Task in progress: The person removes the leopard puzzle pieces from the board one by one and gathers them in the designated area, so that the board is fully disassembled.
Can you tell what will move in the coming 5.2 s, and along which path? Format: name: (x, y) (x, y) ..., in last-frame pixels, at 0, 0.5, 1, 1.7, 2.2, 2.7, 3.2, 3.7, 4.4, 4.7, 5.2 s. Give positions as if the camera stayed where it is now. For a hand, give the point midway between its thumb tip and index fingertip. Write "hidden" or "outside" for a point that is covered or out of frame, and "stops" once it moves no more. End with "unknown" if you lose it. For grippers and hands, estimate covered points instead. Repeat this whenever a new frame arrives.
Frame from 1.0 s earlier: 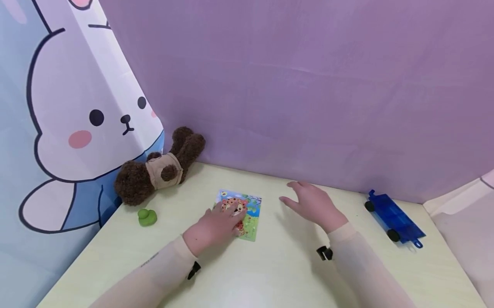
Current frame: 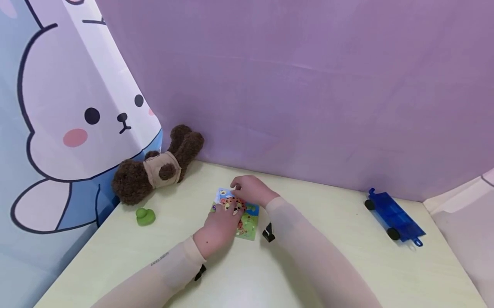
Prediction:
right hand: (229, 190) (221, 195) (222, 194) (221, 193) (220, 194) (220, 193) (220, 192) (220, 193) (220, 192) stops

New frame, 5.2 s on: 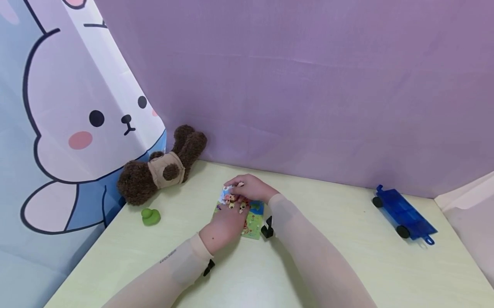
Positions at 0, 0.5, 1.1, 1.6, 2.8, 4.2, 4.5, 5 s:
puzzle piece with blue sky and leopard ear: (228, 195) (238, 188) (265, 186) (282, 195) (286, 202) stops
left hand: (242, 213) (242, 215) (251, 221) stops
right hand: (225, 188) (235, 183) (263, 181) (280, 191) (284, 199) (283, 200) (280, 202) (278, 202)

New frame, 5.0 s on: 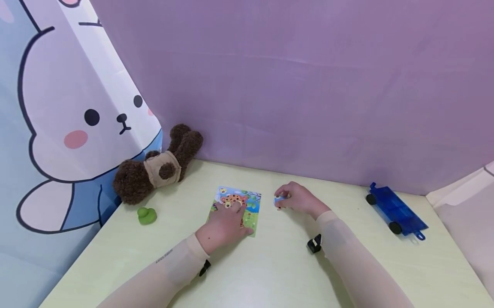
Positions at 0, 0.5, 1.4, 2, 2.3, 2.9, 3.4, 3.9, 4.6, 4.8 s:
right hand: (274, 200) (253, 185) (229, 190) (232, 192) (230, 191) (230, 192) (226, 193) (227, 193) (230, 197) (230, 197)

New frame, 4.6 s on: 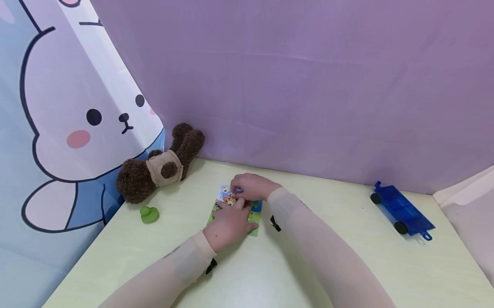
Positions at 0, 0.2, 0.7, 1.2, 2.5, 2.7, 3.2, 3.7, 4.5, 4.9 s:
puzzle piece with orange spotted leopard head: (238, 193) (238, 193) (238, 193) (238, 193) (286, 184) (294, 186) (303, 201) (303, 204) stops
right hand: (232, 196) (232, 196) (233, 193) (233, 191) (285, 178) (292, 181) (300, 198) (301, 203) stops

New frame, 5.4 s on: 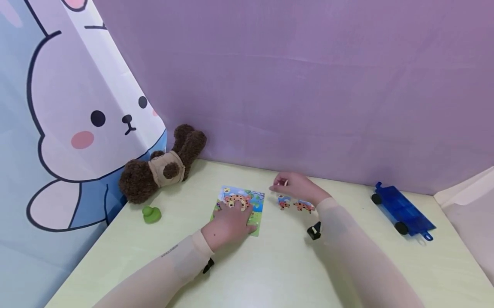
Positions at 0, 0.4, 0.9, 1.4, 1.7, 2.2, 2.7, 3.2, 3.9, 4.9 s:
blue and green puzzle piece: (256, 201) (256, 201) (256, 201) (256, 201) (256, 201) (256, 201) (256, 201) (255, 201) (255, 199) (278, 191)
right hand: (271, 190) (254, 195) (249, 200) (249, 199) (249, 198) (249, 198) (250, 197) (250, 195) (252, 194) (276, 184)

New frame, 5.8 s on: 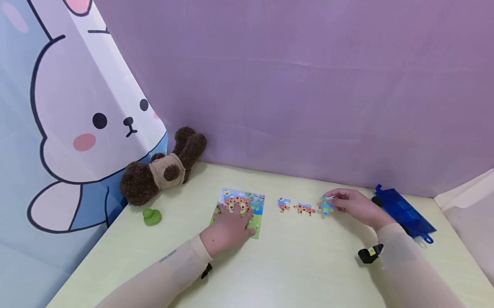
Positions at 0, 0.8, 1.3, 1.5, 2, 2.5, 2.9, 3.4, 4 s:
blue and green puzzle piece: (326, 205) (328, 214) stops
right hand: (324, 200) (324, 210) (325, 209) (326, 209) (326, 209) (312, 194) (274, 189) (242, 187) (221, 191)

